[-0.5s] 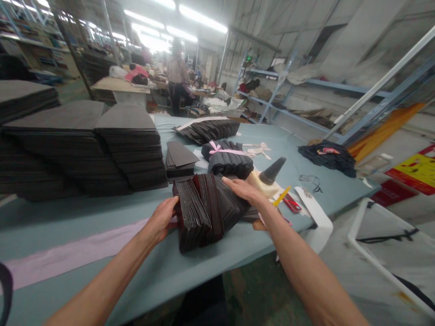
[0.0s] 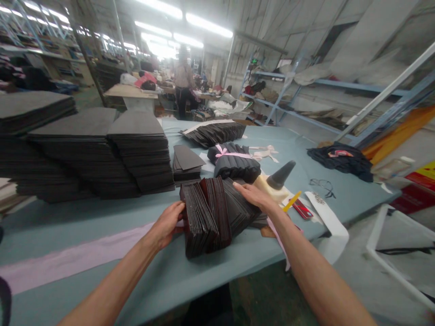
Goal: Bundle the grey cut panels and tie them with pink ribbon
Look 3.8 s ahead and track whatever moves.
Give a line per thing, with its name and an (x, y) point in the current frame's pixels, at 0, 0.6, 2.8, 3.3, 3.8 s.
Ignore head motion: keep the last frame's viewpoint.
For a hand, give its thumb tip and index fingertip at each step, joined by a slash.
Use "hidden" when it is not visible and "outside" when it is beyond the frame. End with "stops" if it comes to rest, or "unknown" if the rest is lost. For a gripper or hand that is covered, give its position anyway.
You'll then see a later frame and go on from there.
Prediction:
left hand: (190, 205)/(192, 205) (190, 209)/(188, 204) (184, 217)/(185, 211) stops

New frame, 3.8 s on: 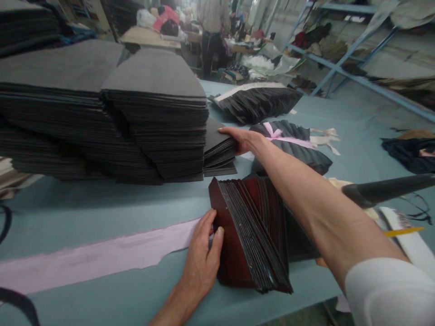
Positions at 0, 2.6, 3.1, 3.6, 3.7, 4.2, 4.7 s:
batch of grey panels with dark red faces: (219, 145) (64, 320) outside (92, 310) (97, 308) (86, 313) outside
right hand: (218, 131)/(219, 141) (128, 304)/(145, 260) (89, 316)/(130, 251) (96, 291)/(126, 233) (101, 287)/(128, 231) (100, 289)/(127, 238) outside/(105, 270)

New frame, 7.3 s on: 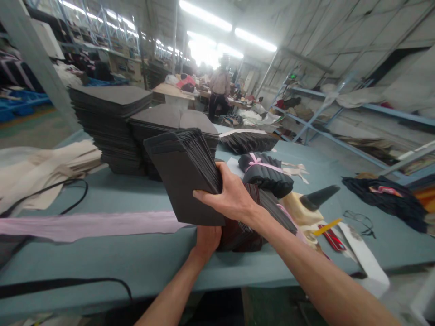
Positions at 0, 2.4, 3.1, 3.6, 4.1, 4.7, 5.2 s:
batch of grey panels with dark red faces: (187, 176) (211, 215) (213, 216) (216, 217) (212, 218) stops
left hand: (213, 223)/(220, 212) (219, 237)/(224, 228) (193, 242)/(192, 254) (208, 215)/(202, 205) (206, 216)/(200, 204) (206, 224)/(196, 209) (207, 227)/(196, 212)
right hand: (195, 192)/(208, 170) (224, 194)/(208, 195) (218, 196)/(210, 198) (214, 200)/(210, 200) (215, 198)/(212, 200) (223, 187)/(224, 171) (206, 182)/(216, 171)

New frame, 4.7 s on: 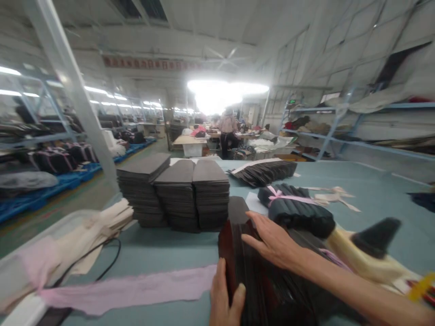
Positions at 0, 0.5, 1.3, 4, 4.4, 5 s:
thin stack of grey panels: (238, 209) (238, 209) (238, 209) (223, 151) (204, 161) (200, 171)
right hand: (243, 233)/(242, 214) (225, 227)/(235, 213) (235, 214)/(239, 206) (233, 152)/(234, 153) (215, 161)/(215, 163) (211, 167)/(221, 169)

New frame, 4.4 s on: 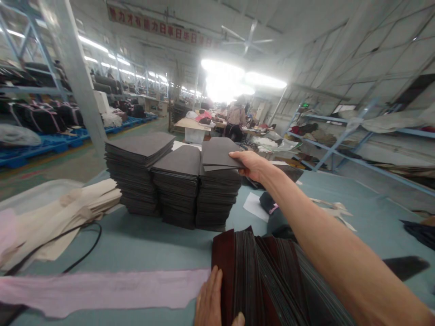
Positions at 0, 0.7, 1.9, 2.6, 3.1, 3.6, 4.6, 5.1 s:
thin stack of grey panels: (221, 154) (215, 165) (214, 171) (214, 171) (214, 171) (214, 171) hidden hidden
left hand: (231, 309)/(220, 272) (232, 311)/(221, 274) (232, 312)/(221, 273) (233, 313)/(221, 274) (226, 302)/(216, 271) (211, 277)/(206, 256) (195, 189)/(200, 176) (203, 189)/(200, 181)
right hand: (230, 155)/(229, 158) (225, 162)/(234, 166) (231, 184)/(216, 166) (235, 185)/(219, 172) (235, 189)/(222, 174) (235, 192)/(223, 175) (241, 185)/(226, 173) (244, 185)/(231, 172)

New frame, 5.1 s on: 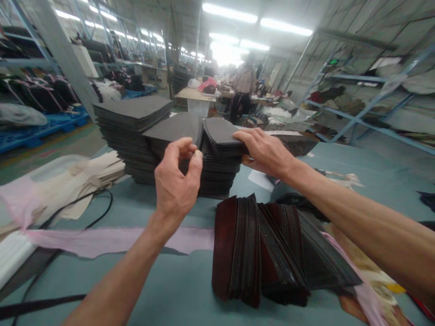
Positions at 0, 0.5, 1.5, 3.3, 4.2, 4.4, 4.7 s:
thick batch of grey panels: (223, 139) (224, 151) (192, 178) (174, 273) (171, 265) (171, 264) (165, 266)
left hand: (199, 152)/(196, 144) (202, 138)/(224, 149) (173, 242)/(177, 206) (165, 307)/(162, 274) (160, 304)/(154, 277) (162, 301)/(156, 269) (155, 291)/(155, 267)
right hand: (246, 151)/(232, 136) (250, 160)/(232, 150) (214, 257)/(242, 203) (156, 324)/(192, 270) (159, 319)/(191, 271) (161, 317)/(192, 269) (166, 325)/(193, 271)

